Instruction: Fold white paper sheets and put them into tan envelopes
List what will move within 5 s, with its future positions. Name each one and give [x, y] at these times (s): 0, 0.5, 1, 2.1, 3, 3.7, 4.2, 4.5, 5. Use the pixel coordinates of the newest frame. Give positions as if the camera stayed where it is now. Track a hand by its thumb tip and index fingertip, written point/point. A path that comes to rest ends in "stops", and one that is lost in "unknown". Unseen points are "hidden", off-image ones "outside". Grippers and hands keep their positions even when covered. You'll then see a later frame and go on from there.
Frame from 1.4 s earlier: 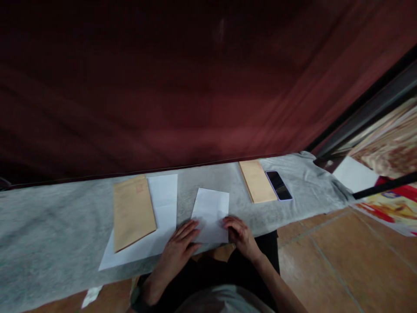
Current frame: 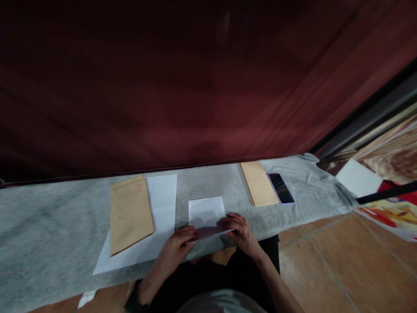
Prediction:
folded white paper sheet: [208, 218] [206, 213] [207, 212] [206, 212] [210, 213] [208, 212] [212, 203] [209, 219] [208, 214]
left hand: [195, 241]/[200, 238] [192, 223]/[191, 221] [192, 215]/[189, 215] [192, 216]/[190, 208] [211, 224]/[210, 207] [209, 224]/[208, 208] [205, 210]/[206, 207] [201, 215]/[203, 210] [198, 211]/[197, 201]
right hand: [226, 231]/[222, 231] [225, 215]/[224, 219] [223, 210]/[225, 214] [209, 219]/[212, 204] [223, 216]/[225, 203] [223, 211]/[221, 214] [202, 232]/[198, 219] [212, 226]/[208, 215] [214, 219]/[214, 205]

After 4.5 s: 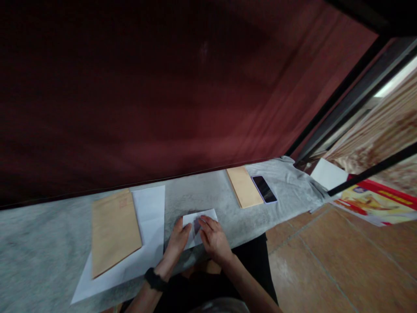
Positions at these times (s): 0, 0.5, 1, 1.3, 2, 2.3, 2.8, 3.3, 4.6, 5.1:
left hand: [191, 223]/[192, 217] [187, 219]/[187, 210] [200, 234]/[200, 218] [196, 238]/[198, 222] [191, 241]/[199, 224] [198, 235]/[198, 220] [198, 236]/[196, 221] [196, 235]/[193, 220] [195, 229]/[194, 214] [197, 233]/[197, 217]
right hand: [201, 232]/[197, 222] [204, 225]/[203, 212] [203, 226]/[202, 212] [206, 225]/[206, 211] [207, 223]/[208, 211] [199, 222]/[199, 209] [199, 222]/[200, 209] [200, 221]/[199, 208] [203, 226]/[204, 211] [203, 244]/[202, 226]

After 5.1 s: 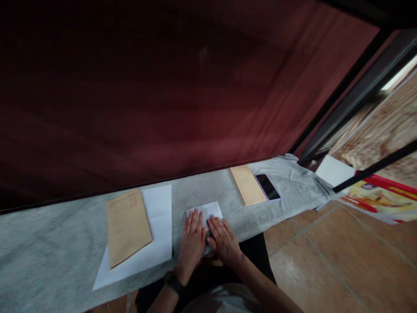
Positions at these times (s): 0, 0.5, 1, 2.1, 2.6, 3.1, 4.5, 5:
folded white paper sheet: [205, 217] [205, 218] [203, 219] [204, 218] [207, 219] [205, 218] [203, 207] [201, 207]
left hand: [203, 229]/[202, 214] [207, 239]/[204, 222] [205, 240]/[206, 223] unknown
right hand: [209, 239]/[208, 222] [222, 233]/[220, 217] [209, 225]/[207, 215] [206, 222]/[204, 208] [219, 217]/[218, 203] [215, 232]/[210, 219] [216, 201]/[214, 191] [204, 214]/[204, 203]

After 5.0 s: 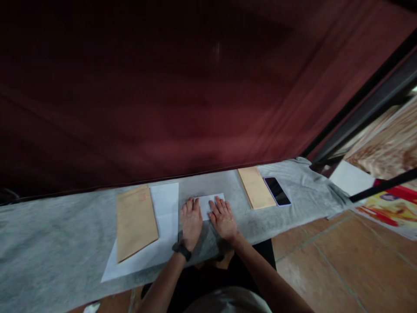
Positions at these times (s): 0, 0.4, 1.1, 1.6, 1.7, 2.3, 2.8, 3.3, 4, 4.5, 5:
folded white paper sheet: [208, 207] [210, 206] [210, 206] [211, 206] [211, 206] [209, 207] [209, 207] [209, 206] [208, 209] [210, 209] [208, 218]
left hand: [199, 208]/[200, 199] [207, 212]/[203, 199] [206, 212]/[203, 199] [208, 213]/[204, 200] [210, 215]/[208, 202] [203, 220]/[197, 208] [199, 214]/[199, 203] [199, 212]/[196, 203] [203, 209]/[200, 214] [202, 210]/[200, 212] unknown
right hand: [211, 214]/[211, 202] [217, 210]/[216, 199] [216, 207]/[216, 197] [216, 207]/[218, 196] [217, 207]/[218, 196] [217, 207]/[218, 196] [217, 207]/[218, 196] [217, 208]/[219, 197] [214, 218]/[213, 202] [224, 200]/[220, 201] [216, 226]/[208, 222]

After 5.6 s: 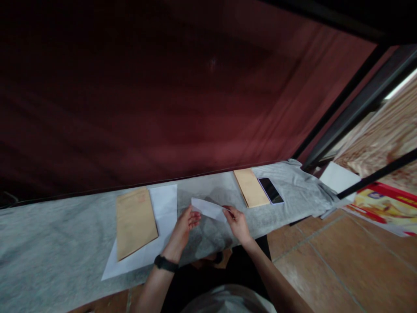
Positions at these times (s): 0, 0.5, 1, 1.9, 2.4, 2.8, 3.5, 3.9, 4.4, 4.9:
tan envelope: [136, 223] [136, 223] [136, 221] [121, 228] [187, 216] [194, 220] [196, 229] [196, 228] [198, 226] [199, 226]
left hand: [193, 207]/[197, 211] [199, 212]/[195, 218] [156, 216]/[143, 210] [111, 232]/[101, 242] [185, 226]/[181, 225] [166, 224]/[156, 220] [203, 251]/[206, 213] [205, 247]/[208, 213] stops
right hand: [225, 211]/[220, 210] [221, 213]/[219, 215] [227, 207]/[224, 204] [225, 209]/[226, 199] [206, 224]/[203, 220] [214, 223]/[213, 221] [218, 226]/[216, 224] [218, 231]/[215, 227] [218, 224]/[215, 223] [224, 220]/[225, 219]

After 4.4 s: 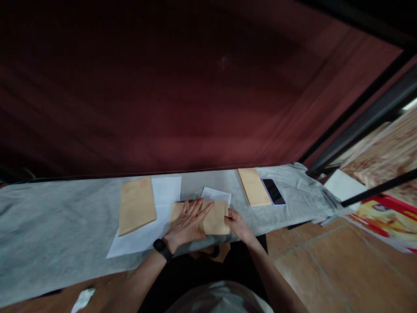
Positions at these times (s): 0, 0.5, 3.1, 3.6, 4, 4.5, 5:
folded white paper sheet: [216, 197] [216, 197] [216, 197] [217, 198] [223, 197] [231, 198] [227, 202]
tan envelope: [201, 217] [205, 217] [200, 220] [186, 213] stops
left hand: [208, 237]/[213, 205] [206, 236]/[212, 206] [194, 233]/[205, 209] [184, 227]/[185, 201] [184, 226]/[184, 202] [186, 223]/[184, 199] [186, 220]/[183, 197]
right hand: [221, 218]/[218, 216] [227, 215]/[228, 214] [214, 217]/[214, 218] [222, 206]/[228, 203] [231, 203]/[233, 204] [244, 201]/[244, 201] [240, 202]/[242, 207]

